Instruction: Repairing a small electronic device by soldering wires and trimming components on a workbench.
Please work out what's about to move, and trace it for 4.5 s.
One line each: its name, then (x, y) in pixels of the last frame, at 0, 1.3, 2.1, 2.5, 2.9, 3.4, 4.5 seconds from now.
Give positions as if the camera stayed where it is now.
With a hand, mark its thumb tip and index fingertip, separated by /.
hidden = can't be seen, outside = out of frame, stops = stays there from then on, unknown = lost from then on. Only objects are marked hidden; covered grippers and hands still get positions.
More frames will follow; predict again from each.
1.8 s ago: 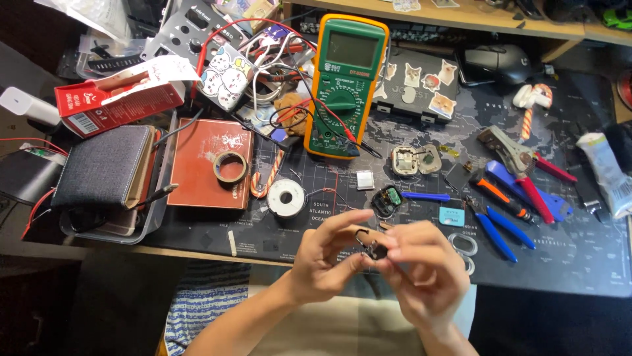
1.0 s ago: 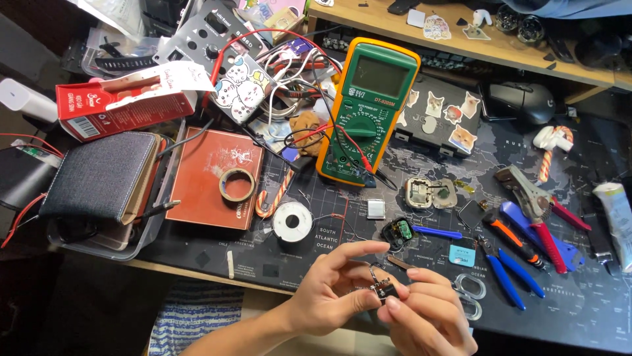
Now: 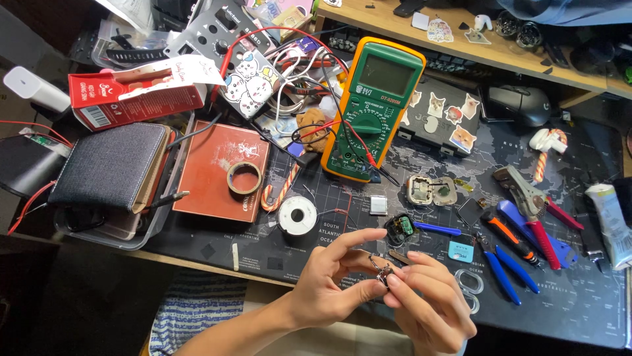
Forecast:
left hand: (383, 288)/(384, 232) (383, 288)/(367, 242) (381, 283)/(368, 237) (383, 286)/(372, 237) (379, 278)/(377, 221) (387, 279)/(380, 215) (385, 274)/(384, 218)
right hand: (388, 293)/(391, 280) (386, 297)/(392, 284) (386, 293)/(392, 280) (392, 291)/(393, 281) (398, 283)/(407, 271) (395, 273)/(407, 262) (395, 272)/(408, 259)

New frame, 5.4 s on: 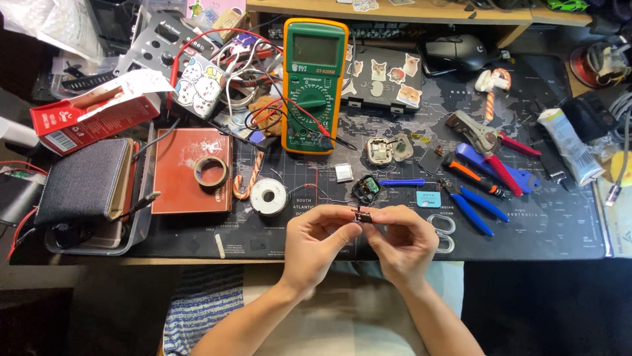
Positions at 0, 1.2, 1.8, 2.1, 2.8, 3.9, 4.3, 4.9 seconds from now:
left hand: (359, 229)/(354, 216) (356, 224)/(352, 217) (358, 218)/(357, 211) (352, 216)/(352, 217) (345, 217)/(346, 219) stops

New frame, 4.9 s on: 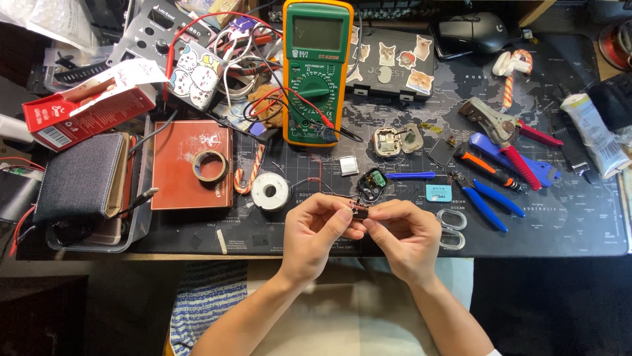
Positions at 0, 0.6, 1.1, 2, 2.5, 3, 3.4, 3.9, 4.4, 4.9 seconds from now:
small black electronic component with wires: (359, 213) (356, 215) (375, 208) stops
black-handled soldering iron: hidden hidden hidden (425, 268) (418, 260) stops
left hand: (348, 211)/(350, 214) (346, 216)/(347, 217) (365, 213)/(367, 214) stops
right hand: (365, 221)/(373, 217) (600, 228)/(546, 209) unknown

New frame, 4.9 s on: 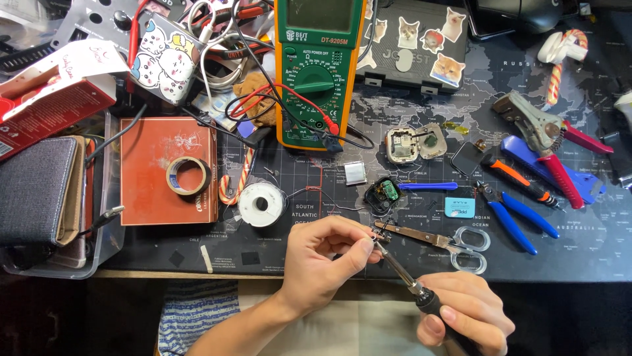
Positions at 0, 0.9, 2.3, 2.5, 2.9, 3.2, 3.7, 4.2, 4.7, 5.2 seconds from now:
small black electronic component with wires: (380, 237) (380, 238) (380, 238) (381, 239) (391, 278) (389, 273) (398, 285) (389, 280) (378, 277) (374, 284)
black-handled soldering iron: (429, 302) (482, 303) (480, 299) (481, 299) (529, 291) (524, 289) (525, 284) outside outside hidden
left hand: (370, 243)/(368, 246) (371, 243)/(368, 245) (371, 244)/(368, 246) (372, 243)/(369, 245) (381, 281)/(373, 284) (378, 276)/(372, 280) (366, 288)/(365, 270) (370, 278)/(369, 265) (364, 278)/(360, 266) (359, 284)/(355, 264)
right hand: (434, 320)/(449, 309) (497, 339)/(510, 316) (497, 331)/(509, 309) (499, 330)/(510, 308) (537, 320)/(545, 302) (531, 316)/(540, 300) (539, 318)/(541, 291) outside outside outside

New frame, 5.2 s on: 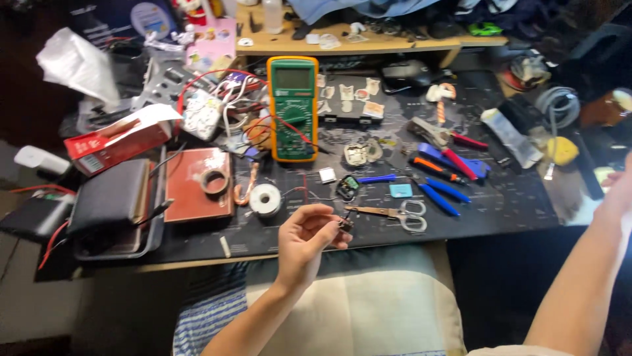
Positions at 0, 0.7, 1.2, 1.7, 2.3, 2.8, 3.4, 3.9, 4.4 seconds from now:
left hand: (335, 224)/(331, 214) (334, 217)/(328, 206) (341, 220)/(344, 215) (341, 220)/(344, 215) (345, 219)/(343, 219) (340, 217)/(341, 223) (336, 212)/(335, 215) stops
right hand: (631, 156)/(611, 165) (345, 221)/(346, 217) (354, 222)/(356, 219) (355, 222)/(359, 220) (355, 218)/(358, 219) (352, 218)/(351, 216) (349, 219)/(352, 220) stops

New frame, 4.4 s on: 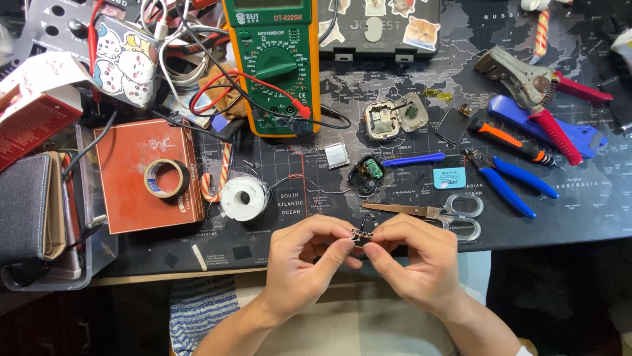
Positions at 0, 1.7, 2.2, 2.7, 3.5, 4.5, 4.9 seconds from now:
small black electronic component with wires: (361, 237) (333, 223) (334, 223) (332, 224) (322, 218) stops
black-handled soldering iron: hidden hidden hidden hidden (356, 270) (399, 255) (390, 256)
left hand: (351, 243)/(350, 240) (322, 226)/(320, 224) (321, 229)/(320, 227) (324, 235)/(321, 225) (313, 237)/(313, 230) stops

